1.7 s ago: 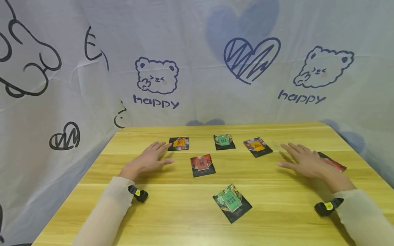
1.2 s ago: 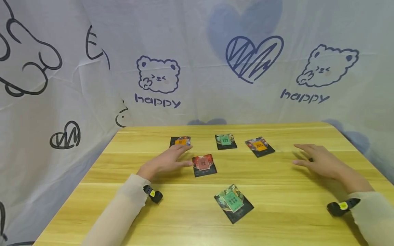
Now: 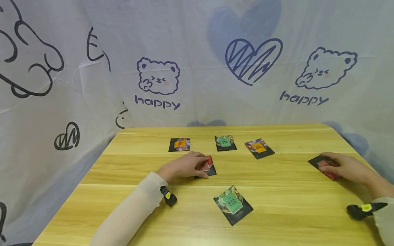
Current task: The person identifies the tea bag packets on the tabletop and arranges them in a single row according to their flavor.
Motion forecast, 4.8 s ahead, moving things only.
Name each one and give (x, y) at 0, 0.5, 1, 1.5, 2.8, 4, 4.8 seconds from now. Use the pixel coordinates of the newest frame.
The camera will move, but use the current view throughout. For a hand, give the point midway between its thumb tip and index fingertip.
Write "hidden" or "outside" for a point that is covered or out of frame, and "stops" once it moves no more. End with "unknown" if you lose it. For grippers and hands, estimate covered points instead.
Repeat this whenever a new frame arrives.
red tea bag packet: (204, 167) (199, 168) (188, 170) (181, 171) (176, 172) stops
red tea bag packet: (326, 167) (327, 167) (328, 167) (327, 166) (308, 166) (299, 167) (293, 171)
left hand: (207, 164) (203, 165) (193, 168) (185, 168) (178, 168) stops
right hand: (311, 158) (312, 159) (311, 158) (313, 159) (292, 162) (288, 163) (278, 165)

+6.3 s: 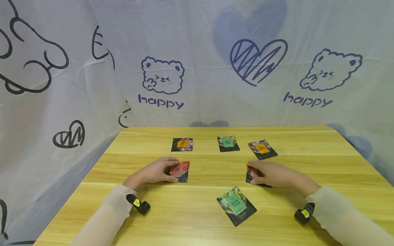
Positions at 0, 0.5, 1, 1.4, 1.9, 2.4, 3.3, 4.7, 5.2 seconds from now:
red tea bag packet: (259, 176) (245, 175) (234, 173) (228, 173) (217, 175) (211, 175) (196, 176) stops
right hand: (244, 171) (232, 168) (222, 167) (216, 168) (205, 171) (199, 173) (186, 173) (186, 170) (194, 172)

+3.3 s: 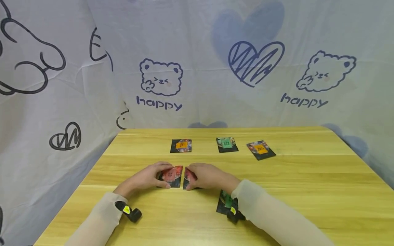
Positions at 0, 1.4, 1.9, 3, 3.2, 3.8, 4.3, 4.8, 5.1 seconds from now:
green tea bag packet: (231, 203) (231, 203) (231, 203) (231, 203) (231, 203) (232, 203) (232, 200) (230, 194) (230, 191)
right hand: (185, 174) (185, 171) (193, 172) (218, 190) (220, 192) (221, 196) (222, 195) (222, 189) (222, 186)

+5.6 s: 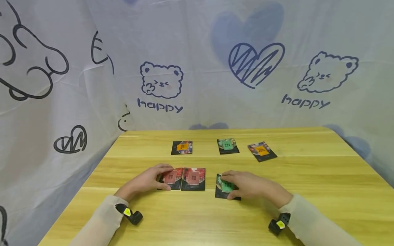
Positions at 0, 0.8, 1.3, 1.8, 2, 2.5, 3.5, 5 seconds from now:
green tea bag packet: (228, 187) (225, 184) (222, 180) (219, 179) stops
right hand: (220, 183) (215, 180) (212, 178) (210, 177) (210, 177) (209, 177) (212, 165) (219, 144)

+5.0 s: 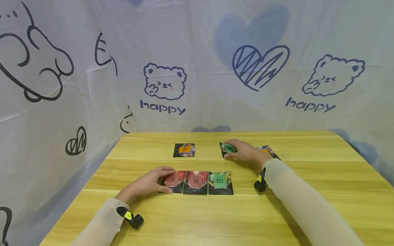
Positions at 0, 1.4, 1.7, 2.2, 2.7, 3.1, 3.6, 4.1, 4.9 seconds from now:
green tea bag packet: (231, 150) (235, 154) (237, 156) (241, 161) (244, 165) (247, 169) (248, 173) (248, 176) (247, 181)
right hand: (221, 147) (224, 153) (225, 155) (229, 159) (233, 163) (236, 167) (236, 170) (236, 174) (234, 177)

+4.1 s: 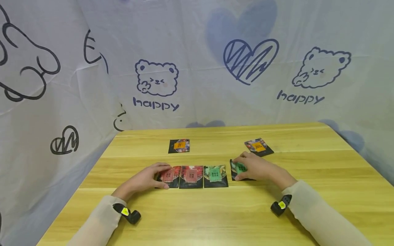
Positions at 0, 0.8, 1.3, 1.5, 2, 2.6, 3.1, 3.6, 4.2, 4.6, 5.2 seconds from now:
right hand: (230, 167) (229, 170) (227, 171) (227, 172) (227, 172) (230, 165) (238, 154) (244, 148) (248, 146) stops

